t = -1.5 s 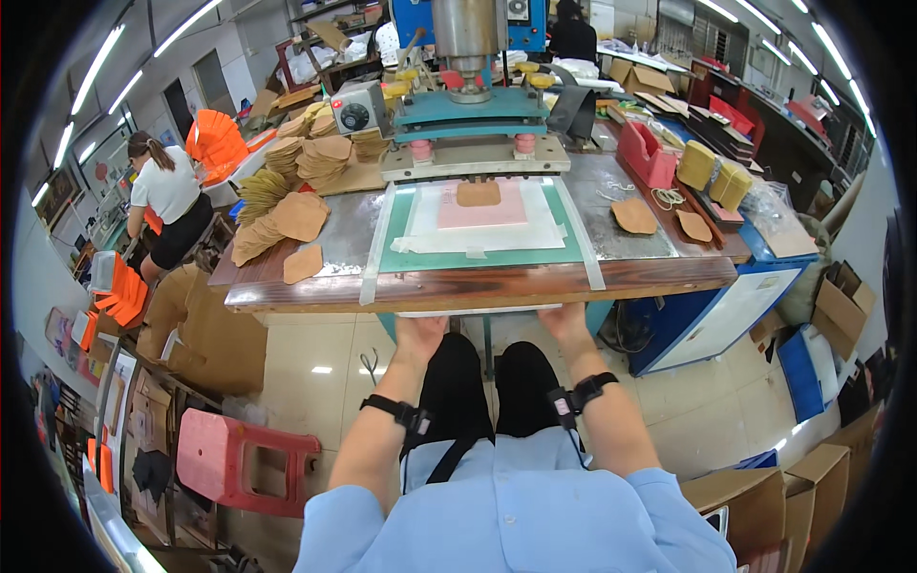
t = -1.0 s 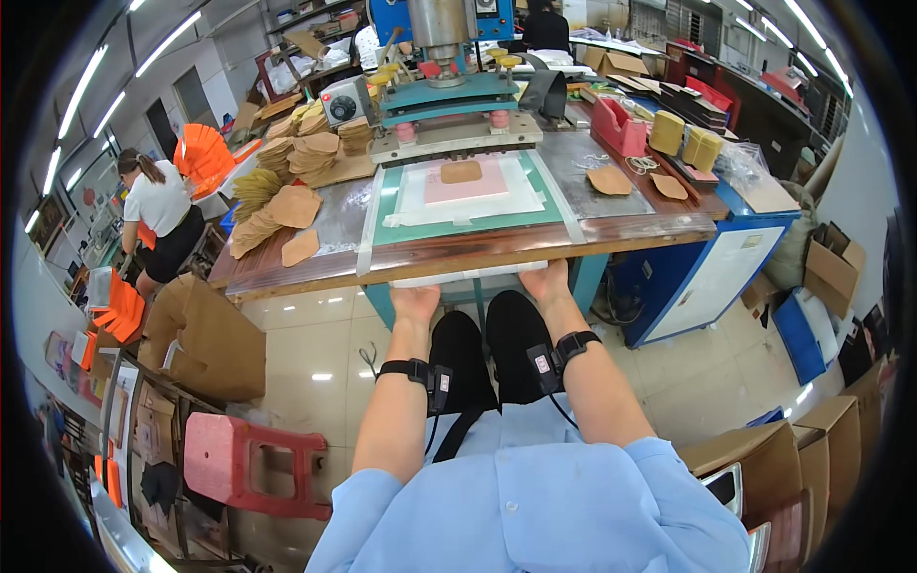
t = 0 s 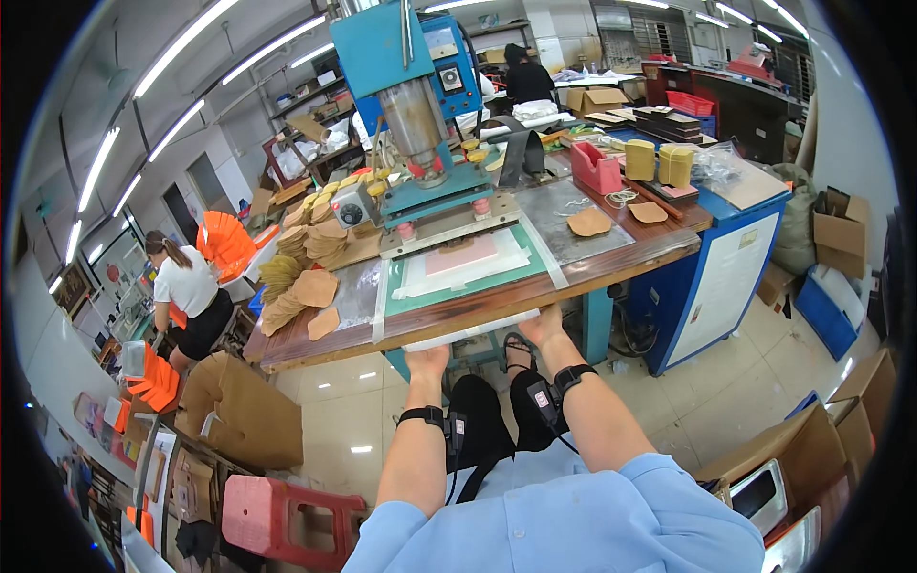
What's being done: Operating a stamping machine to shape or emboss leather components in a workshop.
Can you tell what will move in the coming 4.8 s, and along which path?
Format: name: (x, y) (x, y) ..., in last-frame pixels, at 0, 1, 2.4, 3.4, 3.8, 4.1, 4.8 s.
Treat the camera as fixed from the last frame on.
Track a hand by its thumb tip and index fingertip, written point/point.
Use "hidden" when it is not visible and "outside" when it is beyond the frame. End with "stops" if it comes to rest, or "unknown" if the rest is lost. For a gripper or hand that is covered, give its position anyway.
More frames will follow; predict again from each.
tan leather piece: (454, 245) (454, 245) (454, 245) (454, 245) (454, 245) (454, 245) (394, 283)
left hand: (408, 328)/(417, 312) (406, 331)/(416, 314) (407, 332)/(417, 314) (407, 334)/(418, 321) (439, 343)/(459, 351) (423, 281)/(435, 285) (373, 286)/(374, 285)
right hand: (547, 288)/(529, 279) (546, 290)/(528, 281) (545, 291)/(529, 281) (546, 296)/(530, 287) (523, 310)/(514, 322) (460, 277)/(458, 270) (482, 279)/(474, 265)

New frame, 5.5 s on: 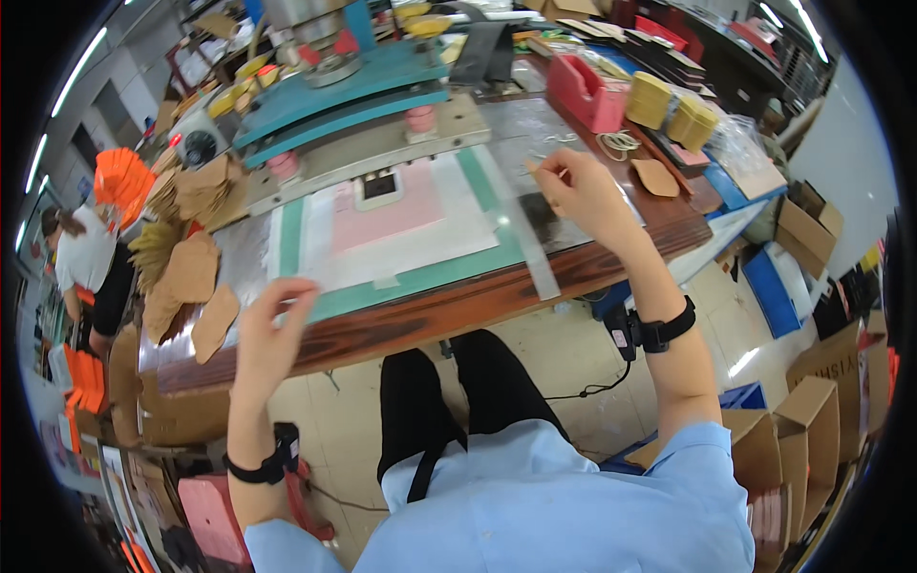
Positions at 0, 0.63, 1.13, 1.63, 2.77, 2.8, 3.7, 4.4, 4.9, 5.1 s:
tan leather piece: (537, 169) (385, 210) (379, 188) stops
left hand: (305, 299)/(306, 286) (397, 273)/(378, 226) (378, 246)/(366, 206) (381, 246)/(365, 205) (372, 235)/(364, 207) (371, 234)/(363, 208) (365, 231)/(363, 214) (396, 375)/(407, 375) (319, 311)/(330, 293) (316, 309)/(329, 290)
right hand: (541, 179)/(548, 182) (425, 272)/(413, 244) (400, 233)/(398, 203) (400, 235)/(404, 196) (408, 216)/(409, 202) (411, 214)/(410, 201) (433, 208)/(411, 199) (495, 323)/(483, 323) (509, 258)/(481, 249) (505, 255)/(476, 241)

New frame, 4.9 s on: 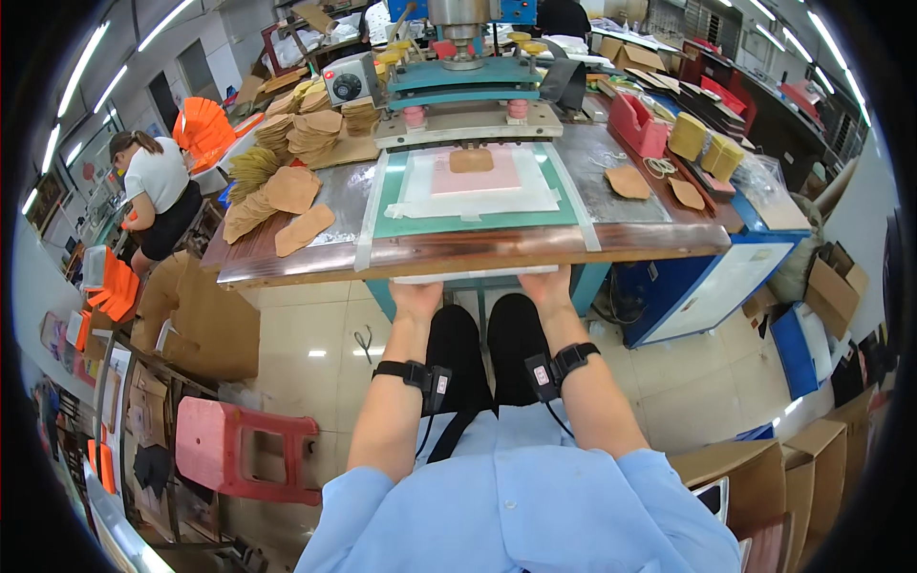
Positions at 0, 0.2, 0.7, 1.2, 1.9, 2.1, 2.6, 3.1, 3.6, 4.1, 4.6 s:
left hand: (394, 252)/(408, 240) (392, 249)/(407, 237) (391, 251)/(405, 237) (390, 251)/(404, 235) (388, 252)/(402, 234) (387, 252)/(402, 234) (390, 255)/(404, 237) (389, 255)/(403, 237) (389, 255)/(403, 237) (389, 255)/(403, 237) (397, 272)/(415, 261)
right hand: (560, 243)/(538, 232) (557, 240)/(535, 226) (553, 241)/(532, 229) (551, 239)/(529, 226) (550, 239)/(530, 224) (550, 239)/(530, 224) (549, 241)/(529, 226) (549, 241)/(530, 227) (551, 240)/(530, 225) (552, 240)/(530, 225) (544, 257)/(524, 257)

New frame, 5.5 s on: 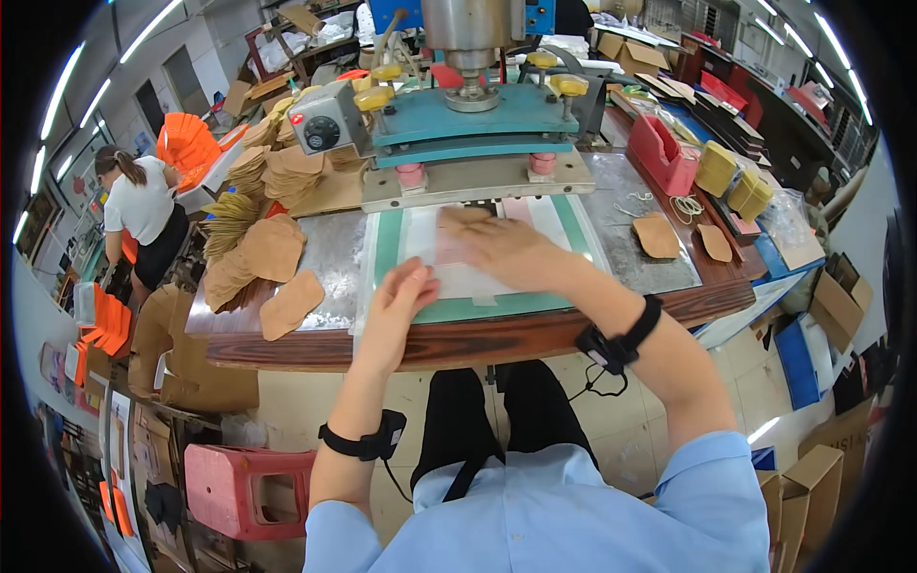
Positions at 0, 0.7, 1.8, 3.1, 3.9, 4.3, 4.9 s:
tan leather piece: (463, 221) (293, 297) stops
tan leather piece: (656, 235) (652, 229) (508, 247) (476, 215) stops
left hand: (417, 271)/(426, 267) (274, 280)/(266, 267) (493, 303)/(495, 268) (476, 258)/(464, 228) (463, 251)/(456, 231) (494, 454)/(494, 452) (391, 317)/(405, 299)
right hand: (468, 260)/(460, 228) (654, 252)/(656, 248) (530, 295)/(522, 272) (512, 245)/(500, 227) (524, 240)/(508, 227) (562, 426)/(548, 427) (583, 294)/(567, 283)

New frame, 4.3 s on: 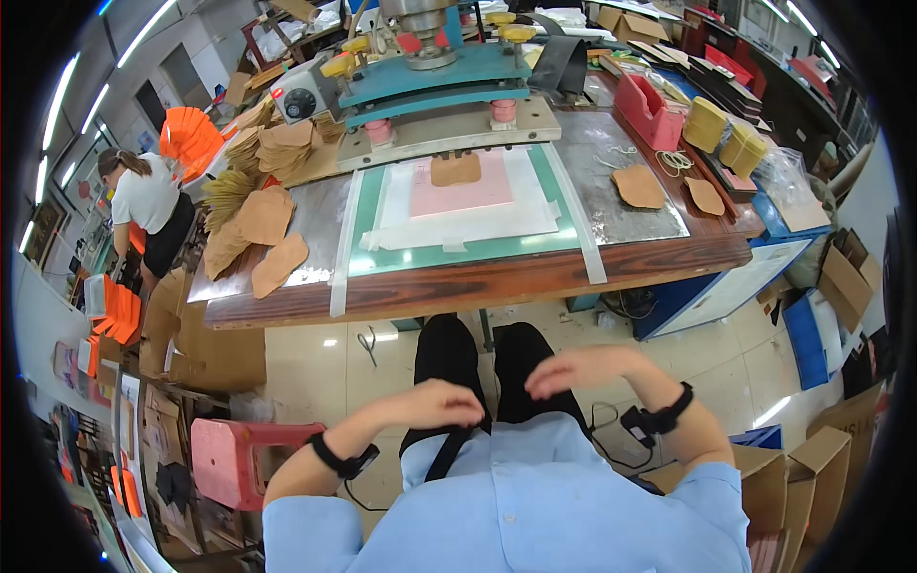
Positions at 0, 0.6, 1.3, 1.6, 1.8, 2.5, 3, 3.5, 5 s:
left hand: (474, 408)/(477, 408) (380, 276)/(394, 259) stops
right hand: (544, 381)/(533, 383) (569, 250)/(552, 239) (564, 248)/(547, 232) stops

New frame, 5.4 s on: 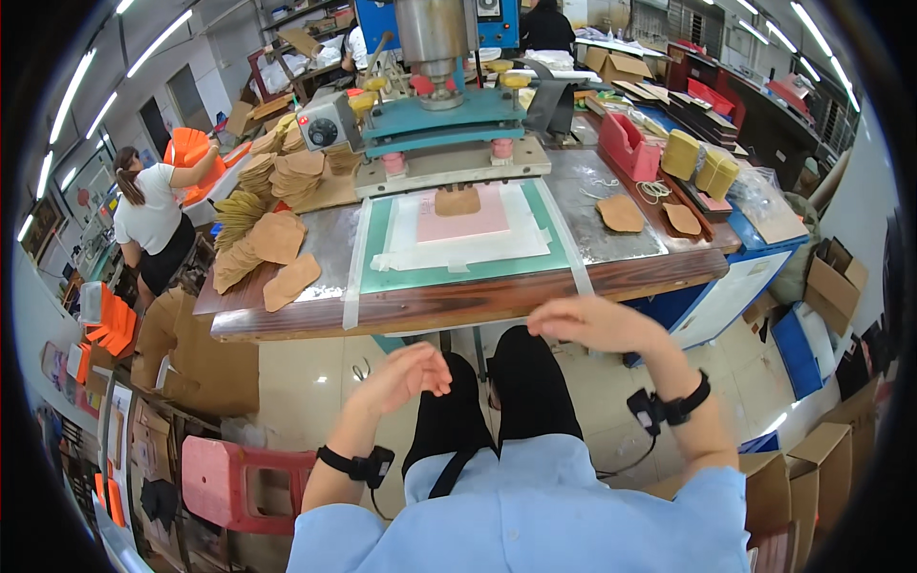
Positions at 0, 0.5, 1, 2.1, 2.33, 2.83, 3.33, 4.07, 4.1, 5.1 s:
tan leather piece: (457, 202) (458, 202) (421, 238) (300, 273) stops
tan leather piece: (620, 213) (620, 213) (620, 213) (619, 210) (621, 210) (570, 200) (480, 219) (458, 203) stops
left hand: (424, 343)/(439, 360) (418, 253)/(431, 264) (406, 235)/(412, 236) (391, 254)/(390, 242) (381, 260)/(381, 249) (389, 273)/(393, 263) (479, 273)/(472, 238) (463, 240)/(444, 213) (464, 241)/(444, 213) (454, 239)/(441, 216)
right hand: (548, 327)/(534, 323) (461, 234)/(463, 214) (451, 286)/(439, 255) (628, 228)/(628, 225) (627, 227)/(627, 224) (579, 214)/(582, 213) (505, 262)/(498, 243) (471, 232)/(468, 216) (472, 232)/(469, 216) (500, 222)/(484, 214)

